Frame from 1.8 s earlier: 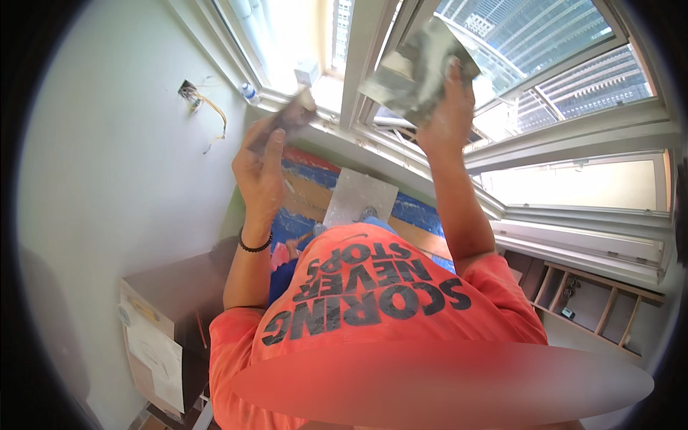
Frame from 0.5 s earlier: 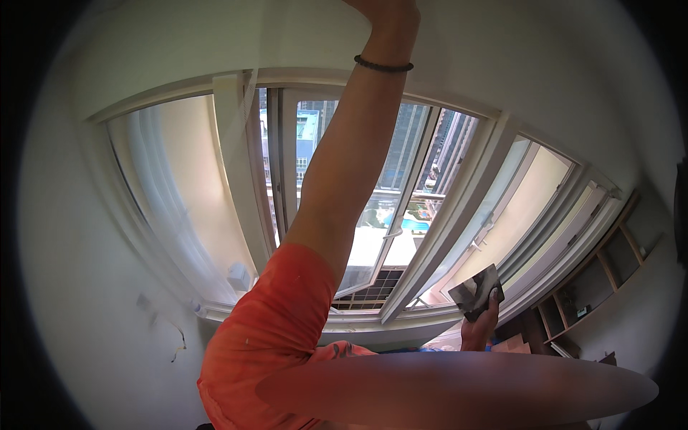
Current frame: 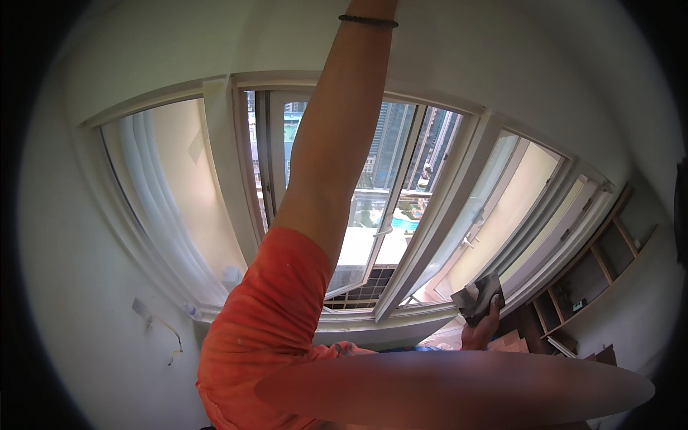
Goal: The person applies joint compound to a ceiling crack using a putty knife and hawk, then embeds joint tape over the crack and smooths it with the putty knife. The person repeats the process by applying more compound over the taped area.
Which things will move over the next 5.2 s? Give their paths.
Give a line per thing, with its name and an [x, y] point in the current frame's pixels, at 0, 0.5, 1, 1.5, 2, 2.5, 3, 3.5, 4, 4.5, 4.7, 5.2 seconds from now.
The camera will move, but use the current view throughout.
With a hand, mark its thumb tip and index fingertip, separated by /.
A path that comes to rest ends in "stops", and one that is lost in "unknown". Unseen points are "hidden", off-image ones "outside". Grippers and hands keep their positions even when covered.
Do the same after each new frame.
flat metal putty scraper: hidden hidden hidden hidden hidden hidden hidden hidden hidden [452, 204] [452, 289] [377, 277]
metal hawk plate with compound: [478, 298] [489, 306] [488, 316] [491, 329] [496, 339] [495, 333] [496, 340] [495, 334] [497, 339] [470, 310] [446, 297] [450, 295]
left hand: outside outside outside outside outside outside outside outside outside [448, 200]/[446, 188] [443, 304]/[453, 279] [372, 286]/[376, 276]
right hand: [497, 296]/[491, 286] [508, 305]/[502, 295] [507, 315]/[500, 305] [509, 329]/[504, 321] [513, 342]/[509, 333] [512, 335]/[508, 326] [512, 341]/[508, 332] [513, 337]/[509, 328] [514, 341]/[510, 332] [490, 310]/[481, 297] [468, 293]/[458, 284] [469, 291]/[461, 283]

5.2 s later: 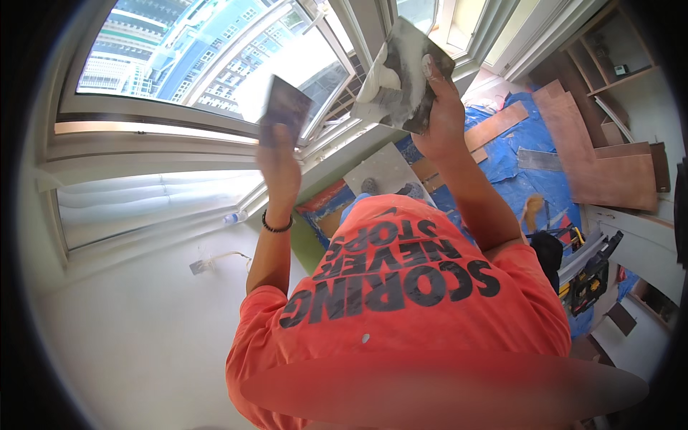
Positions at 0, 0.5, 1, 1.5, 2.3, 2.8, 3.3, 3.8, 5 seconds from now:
flat metal putty scraper: [285, 111] [330, 122] [380, 121] [309, 103] [255, 114] [213, 150] [198, 176] [202, 176] [210, 161]
metal hawk plate with compound: [403, 78] [383, 117] [423, 109] [384, 139] [298, 137] [248, 151] [233, 167] [236, 164] [242, 156]
left hand: [285, 128]/[285, 111] [323, 113]/[322, 101] [379, 163]/[396, 136] [290, 114]/[290, 106] [74, 240]/[61, 242] unknown
right hand: [431, 63]/[416, 53] [404, 102]/[395, 102] [439, 98]/[415, 91] [394, 122]/[380, 118] [300, 122]/[293, 122] [243, 141]/[243, 147] [227, 151]/[227, 159] [230, 149]/[230, 157] [236, 139]/[236, 146]

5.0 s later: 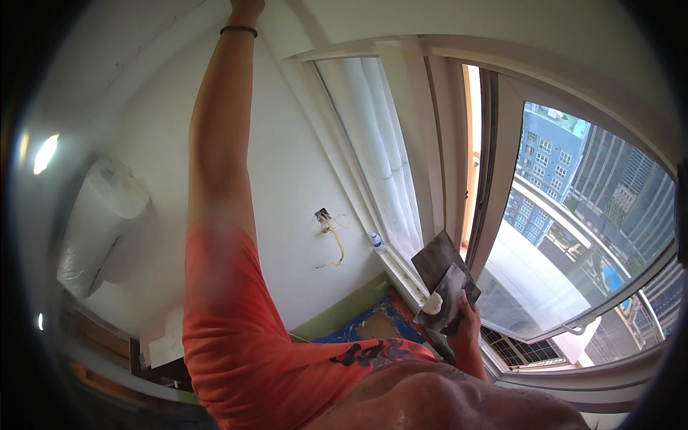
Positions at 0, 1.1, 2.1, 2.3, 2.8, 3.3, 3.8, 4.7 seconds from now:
flat metal putty scraper: [440, 260] [439, 257] [315, 308] [313, 360] [304, 403] [263, 365] [363, 327] [403, 314]
metal hawk plate with compound: [447, 300] [445, 305] [414, 313] [384, 293] [304, 335] [313, 356] [415, 310] [510, 317]
left hand: outside [278, 2]/outside [307, 315]/[313, 308] [301, 361]/[301, 353] [289, 408]/[291, 401] [258, 371]/[261, 360] [359, 348]/[376, 331] [400, 306]/[408, 294]
right hand: [465, 293]/[458, 288] [460, 304]/[457, 294] [415, 293]/[406, 295] [386, 282]/[380, 281] [303, 313]/[292, 316] [322, 343]/[327, 338] [421, 296]/[405, 294] [533, 319]/[525, 302]

